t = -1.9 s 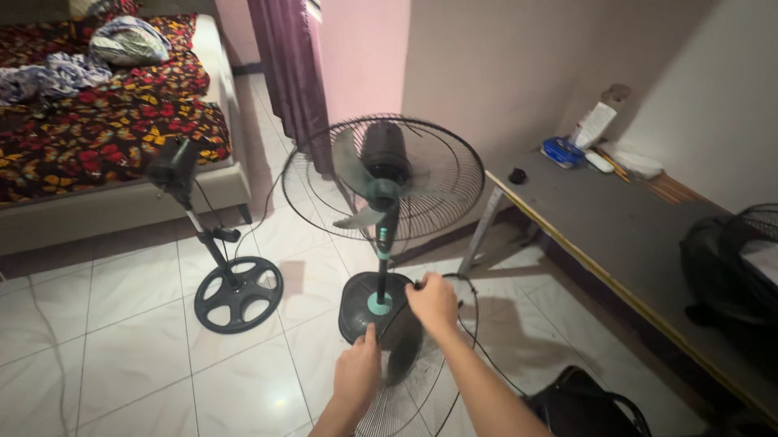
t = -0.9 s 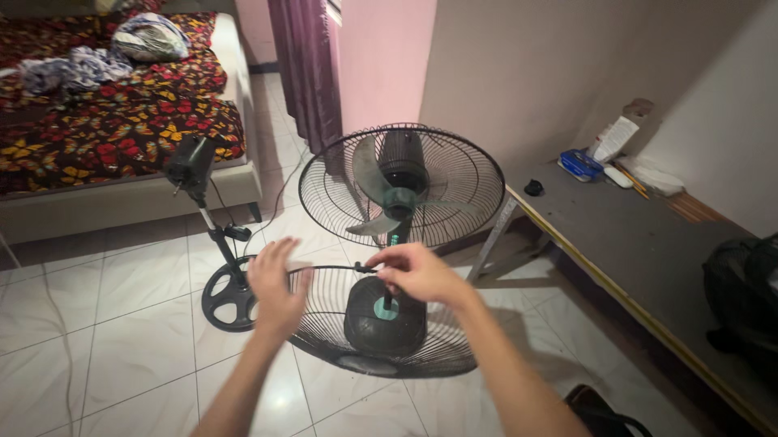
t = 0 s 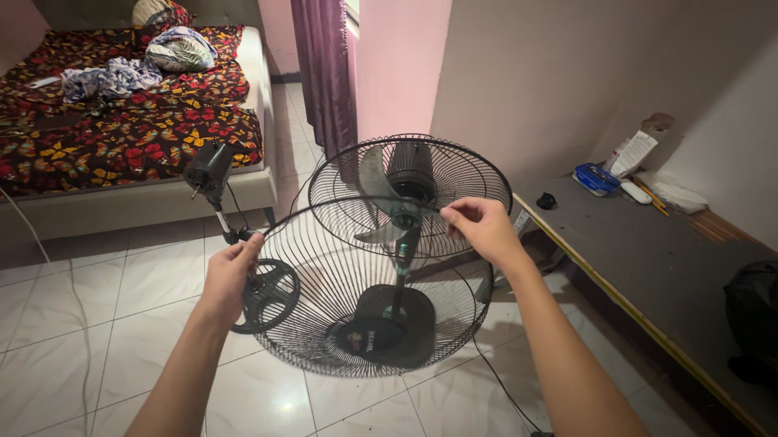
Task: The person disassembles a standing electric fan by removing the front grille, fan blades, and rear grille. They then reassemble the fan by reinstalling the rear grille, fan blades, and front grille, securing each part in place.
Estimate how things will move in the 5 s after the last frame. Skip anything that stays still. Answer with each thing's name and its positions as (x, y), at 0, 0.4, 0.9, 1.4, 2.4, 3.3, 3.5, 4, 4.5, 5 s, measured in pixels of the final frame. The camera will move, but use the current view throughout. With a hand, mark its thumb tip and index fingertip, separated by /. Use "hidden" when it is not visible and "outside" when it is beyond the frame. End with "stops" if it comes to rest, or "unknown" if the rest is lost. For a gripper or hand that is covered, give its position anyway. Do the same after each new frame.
black wire front fan grille: (371, 291) (352, 257) (370, 265) (416, 283) (407, 229) (411, 222) (410, 221) (411, 222) (409, 223) (403, 218)
left hand: (257, 238)/(257, 260) (217, 250)/(225, 269) (219, 282)/(246, 283) (309, 231)/(312, 251) (309, 183)/(309, 194) stops
right hand: (447, 215)/(445, 217) (493, 254)/(474, 257) (504, 229)/(496, 234) (513, 213)/(508, 217) (492, 159)/(498, 161) (490, 157)/(494, 158) (491, 156)/(494, 157) (489, 154)/(493, 156) (487, 158)/(492, 160) (487, 169)/(492, 173)

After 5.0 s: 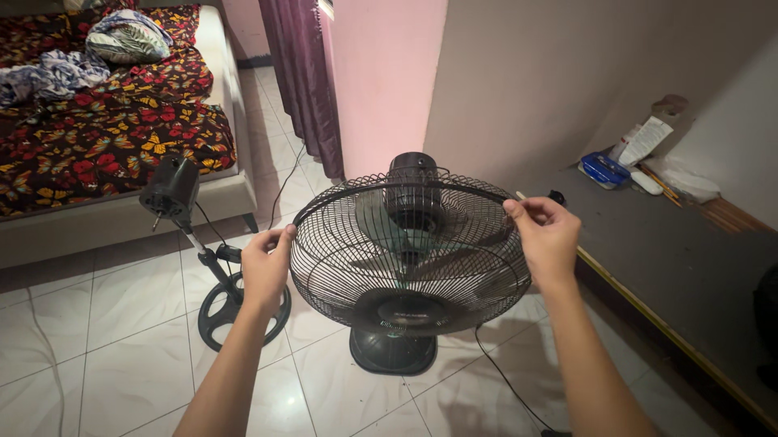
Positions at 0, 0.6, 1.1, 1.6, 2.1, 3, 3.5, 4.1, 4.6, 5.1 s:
black wire front fan grille: (411, 262) (411, 251) (410, 248) (410, 248) (413, 246) (413, 250) (408, 247) (409, 246) (404, 242) (404, 240)
left hand: (292, 229)/(292, 236) (291, 223)/(288, 223) (292, 227)/(289, 223) (293, 225)/(292, 218) (294, 225)/(293, 214) (293, 240)/(291, 217) (294, 234)/(293, 207) (481, 205)/(463, 165) (494, 226)/(476, 174) (492, 228)/(474, 173)
right hand: (509, 203)/(513, 205) (517, 209)/(522, 197) (519, 207)/(520, 199) (520, 209)/(523, 203) (522, 209)/(524, 206) (524, 210)/(525, 208) (517, 210)/(518, 208) (552, 258)/(552, 251) (528, 255)/(522, 244) (528, 257)/(525, 236)

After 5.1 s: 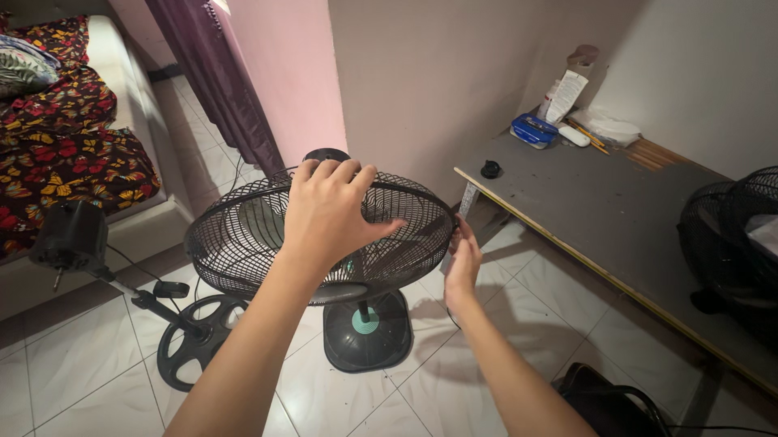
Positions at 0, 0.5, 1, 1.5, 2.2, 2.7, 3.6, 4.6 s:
black wire front fan grille: (323, 250) (316, 251) (318, 250) (325, 243) (335, 245) (329, 246) (338, 226) (357, 258)
black and teal standing fan: (334, 243) (334, 243) (334, 243) (334, 243) (334, 243) (334, 243) (334, 238) (350, 249)
left hand: (399, 226)/(367, 171) (402, 226)/(368, 171) (400, 228)/(367, 171) (395, 230)/(367, 173) (392, 231)/(368, 172) (390, 230)/(363, 174) (396, 230)/(369, 175) (284, 210)/(265, 177)
right hand: (461, 237)/(455, 216) (459, 239)/(454, 216) (460, 241)/(454, 221) (464, 245)/(458, 240) (433, 257)/(413, 250) (444, 259)/(427, 254) (405, 249)/(391, 244) (472, 247)/(445, 236)

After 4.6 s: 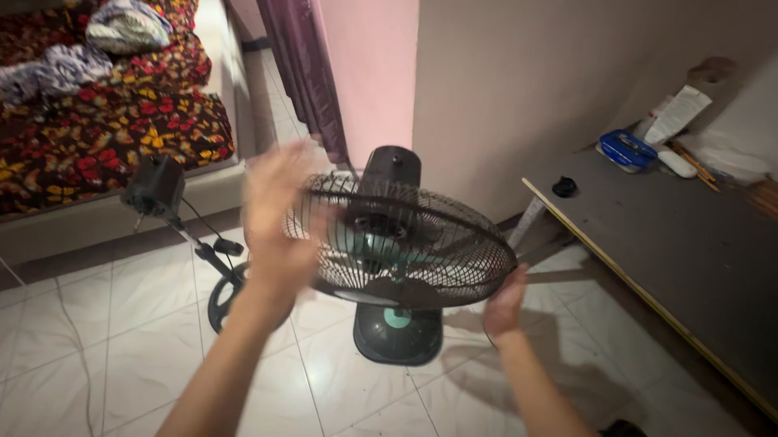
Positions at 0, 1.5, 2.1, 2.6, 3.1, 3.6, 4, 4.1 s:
black wire front fan grille: (399, 265) (267, 220) (292, 234) (381, 269) (358, 288) (372, 285) (367, 288) (372, 283)
black and teal standing fan: (391, 246) (317, 223) (324, 226) (384, 246) (368, 260) (370, 255) stops
left hand: (333, 203)/(320, 165) (315, 262)/(331, 263) (313, 267)/(318, 262) (284, 256)/(306, 246) (224, 154)/(241, 150) (364, 137)/(361, 144) (188, 244)/(203, 238) (252, 251)/(266, 257)
right hand: (522, 270)/(494, 251) (316, 176)/(314, 166) (315, 175)/(316, 169) (599, 221)/(601, 220) (457, 285)/(449, 290) (436, 285)/(424, 291) (510, 200)/(501, 198) (484, 139)/(475, 129)

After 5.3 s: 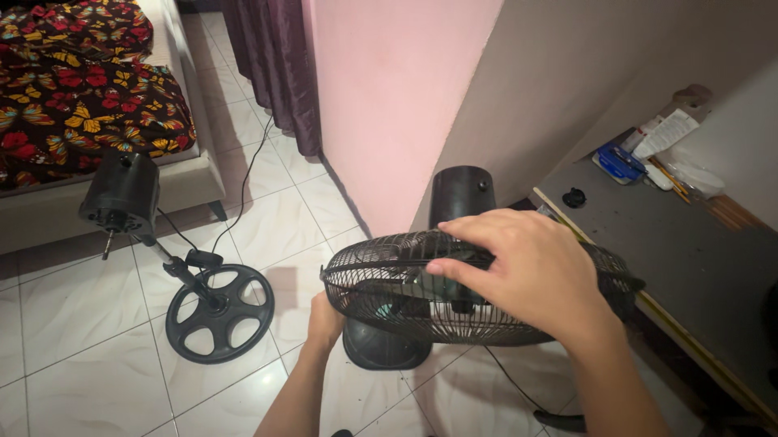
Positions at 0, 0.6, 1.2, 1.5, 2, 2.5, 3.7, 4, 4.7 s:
black wire front fan grille: (474, 311) (476, 309) (477, 310) (472, 312) (485, 311) (512, 346) (454, 300) stops
black and teal standing fan: (459, 282) (461, 278) (461, 279) (458, 280) (474, 278) (490, 300) (440, 277) stops
left hand: (350, 293)/(349, 293) (352, 290)/(356, 288) (356, 290)/(360, 282) (354, 288)/(358, 279) (305, 298)/(304, 285) (525, 260)/(511, 223) (497, 405)/(491, 388) (518, 355)/(506, 338) (489, 228)/(473, 223)
right hand: (430, 268)/(447, 233) (433, 264)/(449, 230) (435, 264)/(453, 230) (433, 262)/(454, 229) (433, 266)/(460, 224) (587, 238)/(577, 208) (628, 356)/(633, 325) (578, 307)/(579, 285) (519, 220)/(507, 211)

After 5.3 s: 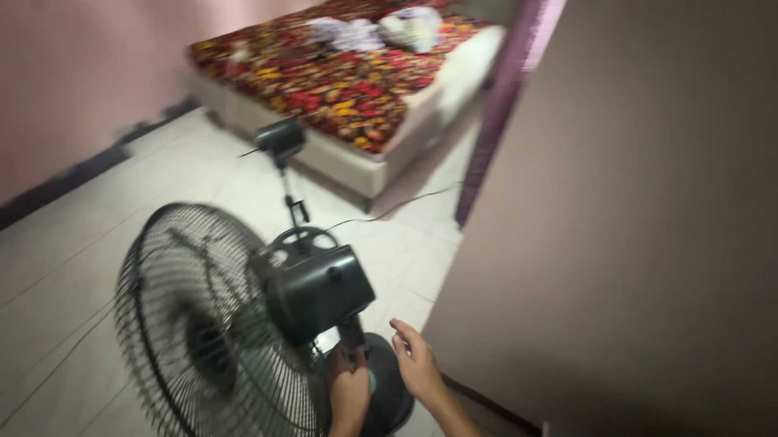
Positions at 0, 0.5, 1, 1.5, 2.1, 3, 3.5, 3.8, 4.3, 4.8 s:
black wire front fan grille: (182, 334) (169, 359) (145, 355) outside outside outside outside outside outside outside
black and teal standing fan: (286, 322) (269, 319) (257, 309) (150, 306) outside outside outside outside outside outside
left hand: (360, 350)/(348, 342) (346, 375)/(328, 359) (310, 398)/(289, 379) (188, 402)/(126, 409) (28, 346)/outside outside outside outside outside outside
right hand: (396, 338)/(393, 322) (323, 329)/(327, 317) (296, 317)/(312, 289) (224, 310)/(221, 293) (63, 260)/(61, 244) outside outside outside outside outside

